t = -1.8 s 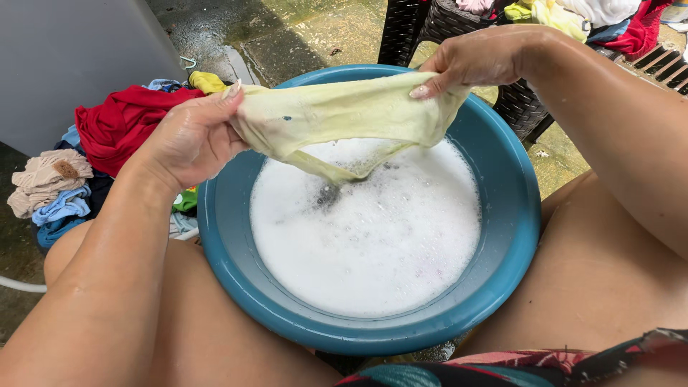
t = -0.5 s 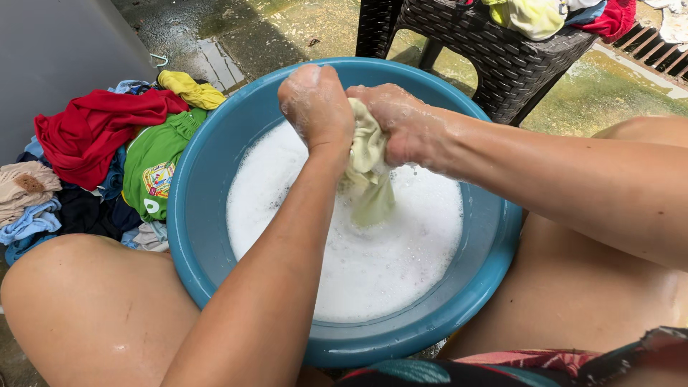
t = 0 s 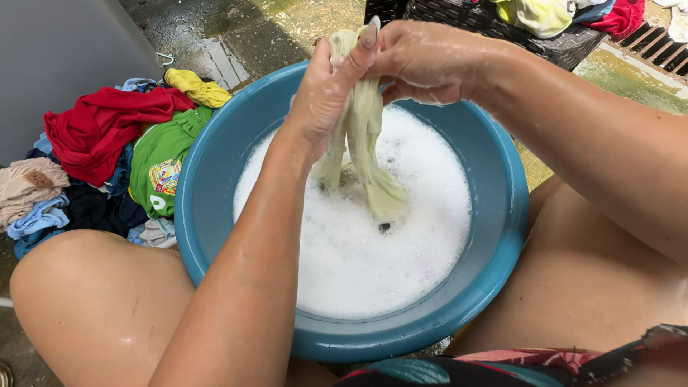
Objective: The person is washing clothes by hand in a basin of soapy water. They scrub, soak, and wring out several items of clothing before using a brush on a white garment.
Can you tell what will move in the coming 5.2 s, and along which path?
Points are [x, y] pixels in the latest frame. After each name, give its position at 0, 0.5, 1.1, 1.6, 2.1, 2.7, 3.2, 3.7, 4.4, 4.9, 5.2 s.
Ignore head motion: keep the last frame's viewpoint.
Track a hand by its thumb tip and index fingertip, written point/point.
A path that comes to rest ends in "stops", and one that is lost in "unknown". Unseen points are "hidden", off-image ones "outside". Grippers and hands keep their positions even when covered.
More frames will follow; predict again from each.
pale yellow underwear: [360, 118] [453, 69] [378, 89] [409, 171] [400, 141] [404, 86] [395, 146] [402, 106] [382, 112] [364, 97] [397, 153]
left hand: [363, 59]/[362, 70] [464, 74]/[449, 47] [325, 162]/[276, 156] [348, 249]/[376, 232] [299, 135]/[312, 130] [402, 54]/[382, 67] [425, 46]/[422, 48] [421, 46]/[402, 48] [316, 49]/[314, 86] [326, 49]/[324, 75] [446, 6]/[434, 15]
right hand: [355, 69]/[351, 73] [370, 52]/[362, 64] outside/[397, 28] [387, 135]/[391, 137] [396, 53]/[393, 61] [413, 5]/[400, 19] [392, 69]/[387, 85] outside/[383, 18] [371, 35]/[389, 59] outside [411, 46]/[410, 53]

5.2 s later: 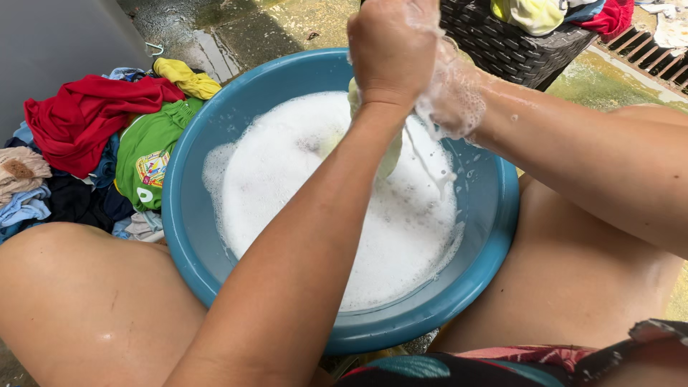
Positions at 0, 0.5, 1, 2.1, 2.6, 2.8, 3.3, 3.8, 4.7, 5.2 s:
pale yellow underwear: [387, 151] [369, 122] [386, 120] [376, 150] [381, 47] [393, 100] [380, 115] [360, 155] [367, 68] [364, 83]
left hand: [437, 2]/[425, 11] [303, 29]/[315, 79] [349, 46]/[340, 49] [299, 124]/[331, 138] [367, 135]/[349, 140] [402, 98]/[375, 98] [324, 86]/[319, 89] [317, 180]/[304, 166] [401, 103]/[381, 40] [335, 75]/[354, 63]
right hand: [402, 42]/[401, 49] [360, 53]/[359, 73] [362, 61]/[359, 73] [366, 86]/[368, 103] outside/[392, 23] [396, 83]/[371, 110] [374, 68]/[361, 87] [384, 153]/[386, 102] [417, 78]/[394, 121] outside

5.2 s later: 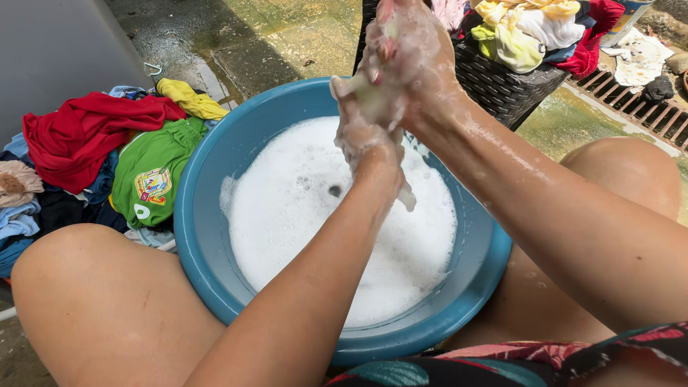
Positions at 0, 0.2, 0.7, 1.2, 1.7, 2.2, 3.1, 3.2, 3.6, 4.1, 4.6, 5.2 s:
pale yellow underwear: [374, 102] [383, 142] hidden hidden hidden hidden hidden hidden hidden hidden hidden hidden
dark purple underwear: hidden hidden hidden hidden hidden [363, 125] [369, 110] [364, 140] [360, 190] [349, 159] [378, 170] [354, 159]
left hand: [348, 94]/[363, 85] [378, 127]/[384, 136] outside/[410, 8] [392, 98]/[382, 108] [357, 267]/[358, 254] [275, 133]/[272, 120] [346, 124]/[336, 128] [330, 94]/[333, 112] [322, 101]/[326, 127] [280, 69]/[290, 95] [475, 136]/[448, 144] [261, 109]/[270, 133]
right hand: outside/[384, 30] [382, 30]/[382, 79] [432, 19]/outside [417, 37]/outside [407, 241]/[384, 240] [420, 99]/[415, 104] [398, 37]/[382, 59] [403, 79]/[384, 97] [367, 127]/[361, 136] [387, 109]/[375, 129] [399, 122]/[388, 135] [421, 105]/[383, 128]

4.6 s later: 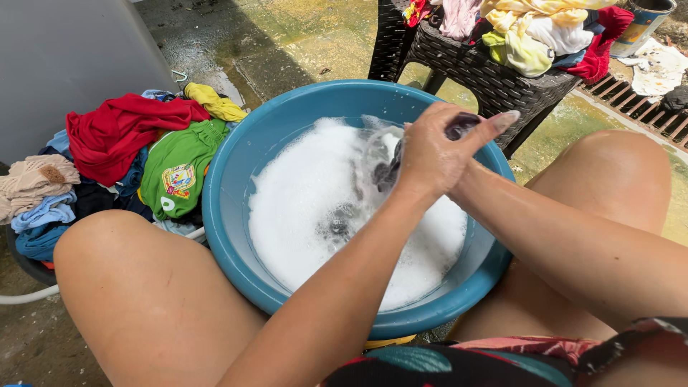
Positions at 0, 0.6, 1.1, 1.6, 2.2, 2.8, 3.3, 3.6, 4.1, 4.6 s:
dark purple underwear: [392, 167] [369, 157] [404, 185] [373, 136] [374, 192] [373, 177] [389, 185] [391, 147] [415, 141] [363, 143]
left hand: [484, 132]/[459, 140] [286, 108]/[292, 133] [431, 114]/[424, 139] [318, 104]/[320, 130] [403, 92]/[421, 123] [300, 84]/[324, 104] [430, 80]/[448, 127] [296, 79]/[316, 119] [434, 136]/[411, 129] [305, 110]/[309, 138]
right hand: [412, 123]/[401, 135] [433, 107]/[397, 128] [421, 123]/[406, 135] [414, 68]/[372, 101] [410, 107]/[409, 115] [417, 96]/[398, 134] [409, 121]/[405, 131] [427, 64]/[393, 98] [439, 104]/[428, 113] [421, 82]/[382, 120]

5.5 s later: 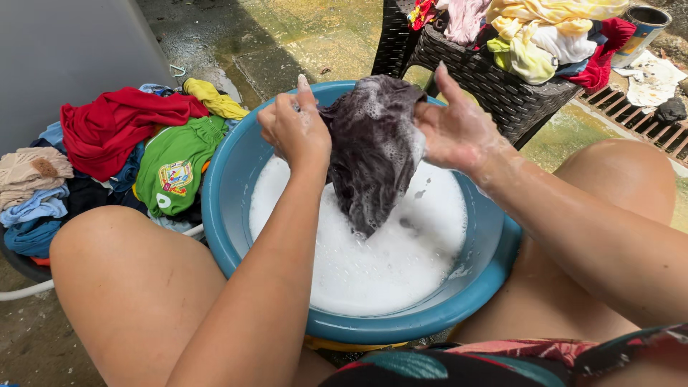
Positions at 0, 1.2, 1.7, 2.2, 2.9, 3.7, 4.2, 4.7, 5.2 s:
dark purple underwear: [371, 151] [365, 202] [387, 176] [375, 158] [362, 176] [397, 148] [363, 164] [390, 185] [394, 195]
left hand: [311, 78]/[313, 104] [305, 144]/[318, 163] [379, 96]/[372, 106] [343, 128]/[342, 161] [279, 127]/[278, 141] [375, 102]/[371, 110] [323, 100]/[328, 124] [374, 90]/[376, 119] [367, 156]/[354, 169]
right hand: [424, 76]/[380, 110] [369, 157]/[356, 169] [385, 90]/[366, 114] [426, 67]/[376, 110] [388, 147]/[381, 149] [388, 103]/[379, 118] [398, 86]/[358, 131] [391, 113]/[387, 131] [388, 228]/[388, 206]

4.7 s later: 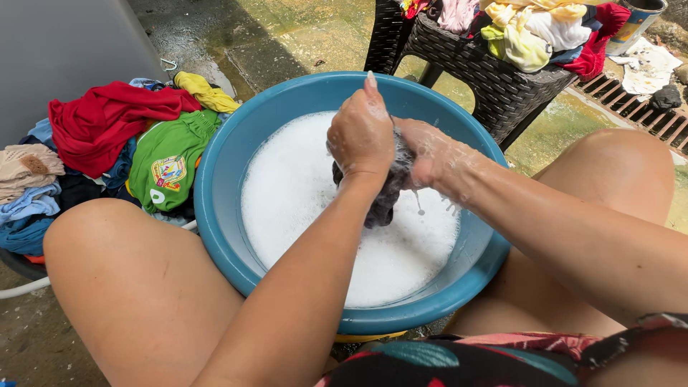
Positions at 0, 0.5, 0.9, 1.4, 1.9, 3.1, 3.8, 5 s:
dark purple underwear: [387, 183] [390, 193] [428, 118] [378, 161] [394, 96] [433, 48] hidden outside
left hand: [370, 88]/[372, 117] [364, 154]/[351, 167] [411, 88]/[403, 97] [341, 149]/[309, 153] [394, 160]/[383, 130] [401, 67]/[381, 82] [406, 76]/[377, 78] [340, 145]/[348, 146]
right hand: [387, 111]/[384, 129] [386, 225]/[386, 204] [421, 64]/[404, 84] [390, 151]/[393, 146] [437, 15]/[429, 31] [445, 34]/[442, 33] [494, 15]/[504, 15] [379, 128]/[376, 132]

